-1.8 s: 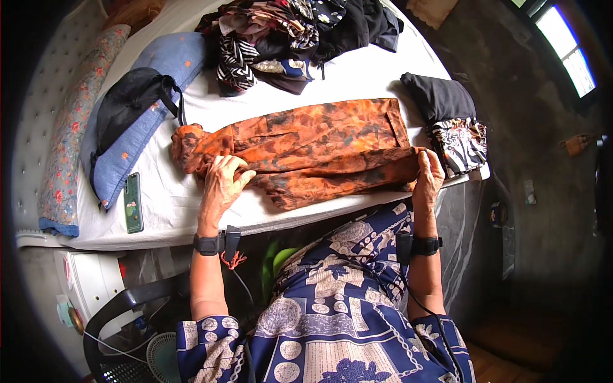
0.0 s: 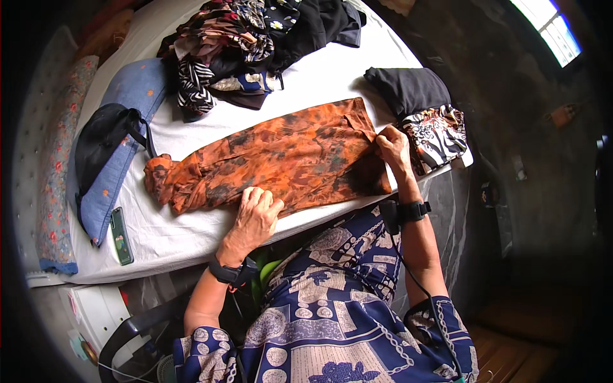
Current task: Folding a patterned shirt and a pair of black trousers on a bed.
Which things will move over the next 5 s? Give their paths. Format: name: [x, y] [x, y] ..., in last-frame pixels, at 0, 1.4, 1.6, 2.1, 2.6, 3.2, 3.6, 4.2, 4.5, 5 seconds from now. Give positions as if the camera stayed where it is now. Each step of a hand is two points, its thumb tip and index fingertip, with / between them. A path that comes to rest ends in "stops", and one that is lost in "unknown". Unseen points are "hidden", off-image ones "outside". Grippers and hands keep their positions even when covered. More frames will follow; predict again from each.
orange and black patterned shirt: [283, 159] [274, 164] [274, 164] [274, 164] [274, 164] [274, 164] [274, 164] [267, 163] [269, 160] [294, 160]
left hand: [275, 211]/[276, 208] [292, 199]/[265, 158] [291, 198]/[263, 159] [331, 166]/[315, 141] [263, 184]/[253, 155] [272, 191]/[257, 162] [276, 189]/[258, 159] [184, 197]/[182, 205] [191, 188]/[187, 181] [199, 146]/[180, 130]
right hand: [379, 136]/[378, 140] [265, 183]/[267, 153] [302, 160]/[314, 125] [331, 139]/[342, 113] [330, 138]/[342, 111] [253, 195]/[256, 159] [321, 155]/[333, 124] [254, 218]/[246, 197] [263, 215]/[255, 203] [276, 187]/[273, 163]

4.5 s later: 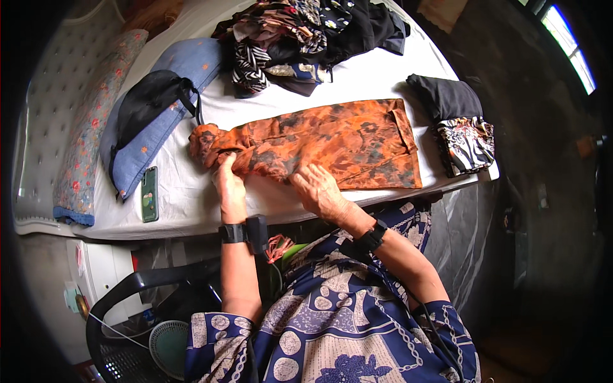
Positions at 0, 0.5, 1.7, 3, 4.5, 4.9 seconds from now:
orange and black patterned shirt: [311, 145] [336, 144] [348, 150] stops
left hand: [231, 161]/[228, 154] [250, 118]/[234, 101] [293, 132]/[293, 115] [294, 113]/[291, 112] [283, 125]/[273, 129] [323, 152]/[313, 122]
right hand: [299, 194]/[293, 181] [317, 164]/[316, 144] [382, 132]/[391, 133] [391, 123]/[393, 116] [315, 213]/[311, 187] [379, 115]/[397, 122]

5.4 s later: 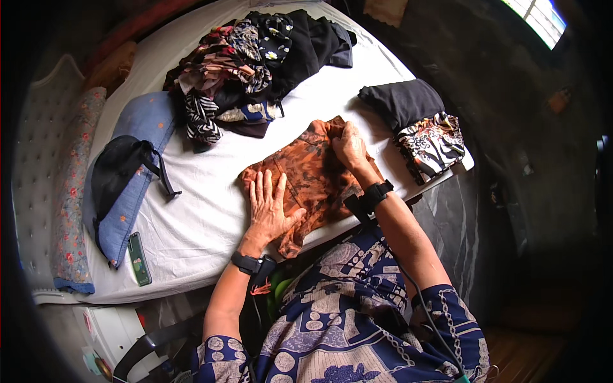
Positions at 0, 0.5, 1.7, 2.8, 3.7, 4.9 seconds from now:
orange and black patterned shirt: [306, 180] [316, 179] [312, 176] [327, 122] [310, 183] [309, 180]
left hand: [303, 211]/[283, 173] [290, 206]/[274, 176] [245, 196]/[263, 183] [254, 54]/[249, 61] [264, 233]/[264, 227] [304, 204]/[292, 175]
right hand: [335, 139]/[346, 130] [260, 193]/[269, 163] [294, 218]/[288, 212] [408, 66]/[397, 56] [339, 245]/[328, 231] [310, 147]/[320, 136]

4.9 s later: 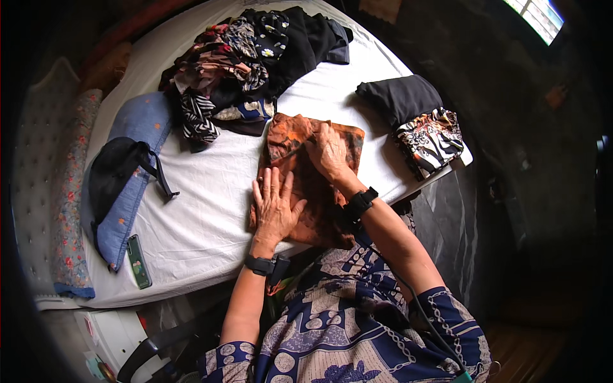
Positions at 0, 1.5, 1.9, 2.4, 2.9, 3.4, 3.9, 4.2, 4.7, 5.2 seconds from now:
orange and black patterned shirt: [306, 178] [309, 176] [309, 176] [309, 176] [307, 175] [308, 182] [306, 201] [307, 187] stops
left hand: [303, 202]/[289, 173] [291, 205]/[284, 179] [292, 201]/[284, 177] [291, 207]/[286, 183] [279, 229]/[285, 209] [248, 228]/[259, 215] [251, 193]/[249, 191] [265, 153]/[259, 154] [263, 152]/[253, 154] [300, 179]/[294, 156]
right hand: [307, 145]/[317, 134] [296, 217]/[306, 178] [329, 212]/[341, 174] [327, 232]/[314, 211] [338, 232]/[331, 220] [346, 237]/[344, 226] [356, 209]/[357, 197] [351, 164]/[355, 168] [348, 163]/[357, 165] [295, 183]/[309, 157]

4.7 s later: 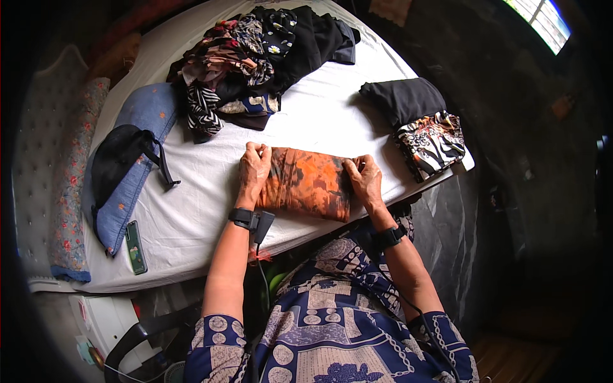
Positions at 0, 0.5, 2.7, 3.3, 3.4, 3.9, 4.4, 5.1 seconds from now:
orange and black patterned shirt: [304, 182] [303, 180] [303, 180] [301, 182] [301, 182] [293, 141] [295, 177] [300, 180]
left hand: [266, 145]/[257, 147] [301, 174]/[295, 150] [274, 177]/[272, 155] [275, 156]/[267, 156] [273, 157]/[267, 157] [243, 162]/[244, 154] [251, 206]/[254, 205] [291, 185]/[282, 158]
right hand: [349, 161]/[358, 164] [295, 177]/[310, 152] [319, 192]/[340, 162] [336, 170]/[343, 157] [337, 172]/[344, 158] [343, 158]/[343, 140] [348, 207]/[340, 197] [267, 176]/[277, 153]

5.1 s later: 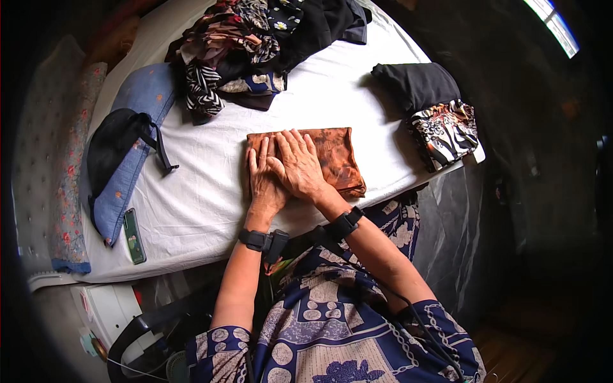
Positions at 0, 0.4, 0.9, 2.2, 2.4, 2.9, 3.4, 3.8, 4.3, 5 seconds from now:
orange and black patterned shirt: [306, 164] [306, 164] [306, 164] [306, 164] [306, 164] [306, 164] [306, 164] [298, 168] [301, 166] [305, 179]
left hand: [295, 170]/[285, 140] [292, 164]/[281, 139] [307, 153]/[297, 128] [285, 163]/[274, 136] [285, 163]/[275, 139] [281, 157]/[276, 135] [279, 154]/[275, 133] [255, 148]/[246, 137] [257, 167]/[250, 174] [237, 161]/[248, 161]
right hand: [268, 161]/[280, 135] [298, 161]/[321, 131] [327, 148]/[345, 123] unknown

